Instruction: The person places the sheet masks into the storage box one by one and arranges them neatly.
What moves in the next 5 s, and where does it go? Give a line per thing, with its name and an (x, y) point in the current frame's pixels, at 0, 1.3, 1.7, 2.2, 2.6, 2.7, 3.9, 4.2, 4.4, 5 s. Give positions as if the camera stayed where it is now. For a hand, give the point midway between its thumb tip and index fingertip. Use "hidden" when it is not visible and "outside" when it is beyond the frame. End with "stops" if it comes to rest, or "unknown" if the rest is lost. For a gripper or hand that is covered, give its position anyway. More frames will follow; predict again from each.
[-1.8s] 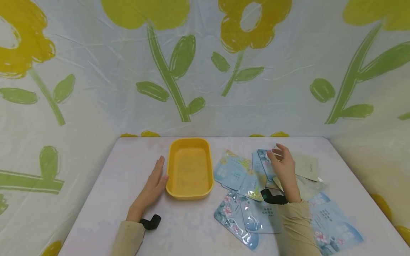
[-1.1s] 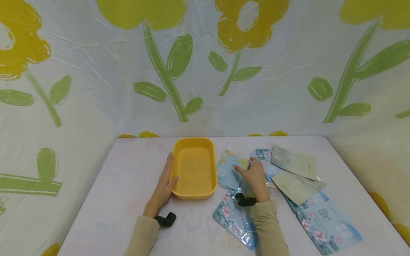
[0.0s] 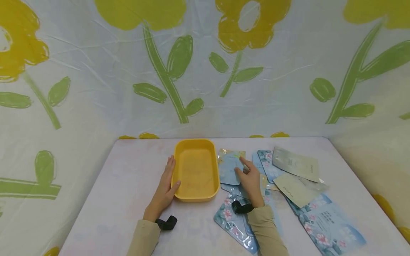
blue and yellow mask packet: (232, 167) (237, 162) (236, 157) (226, 152) (213, 156) (209, 157) (194, 176) (195, 174) stops
right hand: (246, 163) (257, 160) (255, 157) (245, 156) (233, 157) (228, 158) (210, 172) (212, 171) (214, 170) (210, 169)

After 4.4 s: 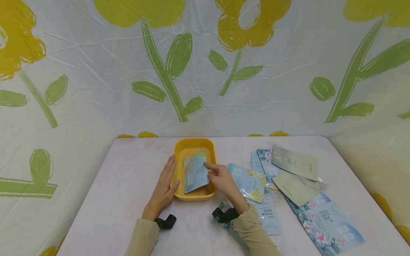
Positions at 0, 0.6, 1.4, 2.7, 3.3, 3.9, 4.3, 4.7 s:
right hand: (213, 169) (209, 168) (208, 166) (249, 160) (244, 170) (245, 168) (247, 167) (249, 171)

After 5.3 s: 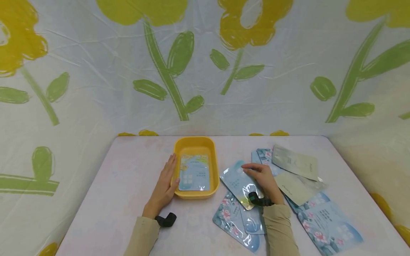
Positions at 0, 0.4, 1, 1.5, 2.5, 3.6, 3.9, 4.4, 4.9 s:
blue and yellow mask packet: (242, 184) (240, 181) (240, 170) (234, 165) (200, 161) (194, 172) stops
right hand: (251, 168) (252, 165) (253, 159) (250, 159) (221, 158) (215, 165) (212, 168) (209, 170) (200, 176)

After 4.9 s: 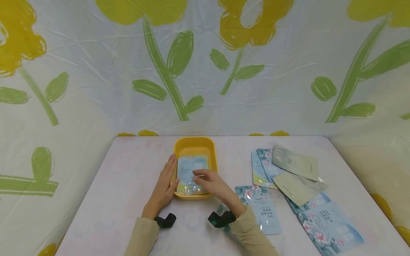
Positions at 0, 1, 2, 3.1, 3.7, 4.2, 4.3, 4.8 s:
right hand: (199, 176) (196, 188) (273, 154) (317, 172) (316, 172) (311, 174) stops

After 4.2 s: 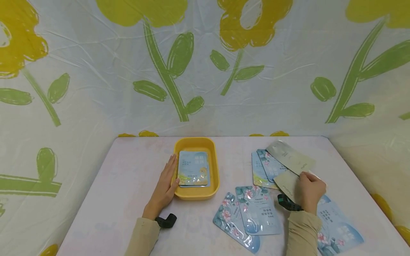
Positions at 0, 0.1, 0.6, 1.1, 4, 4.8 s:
pale green foil mask packet: (290, 157) (290, 157) (291, 157) (290, 157) (258, 163) (212, 154)
right hand: (311, 174) (311, 174) (310, 175) (311, 173) (287, 156) (231, 135)

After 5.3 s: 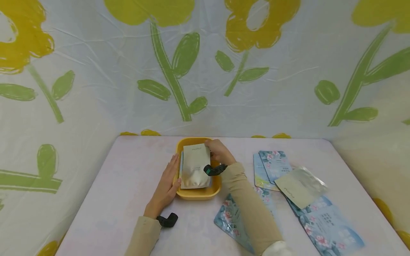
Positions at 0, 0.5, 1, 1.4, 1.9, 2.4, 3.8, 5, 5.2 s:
pale green foil mask packet: (301, 187) (301, 187) (301, 187) (301, 187) (301, 187) (301, 187) (289, 183) (267, 183) (263, 181)
right hand: (210, 144) (208, 144) (214, 145) (234, 143) (289, 147) (328, 169) (319, 169) (286, 167) (280, 166)

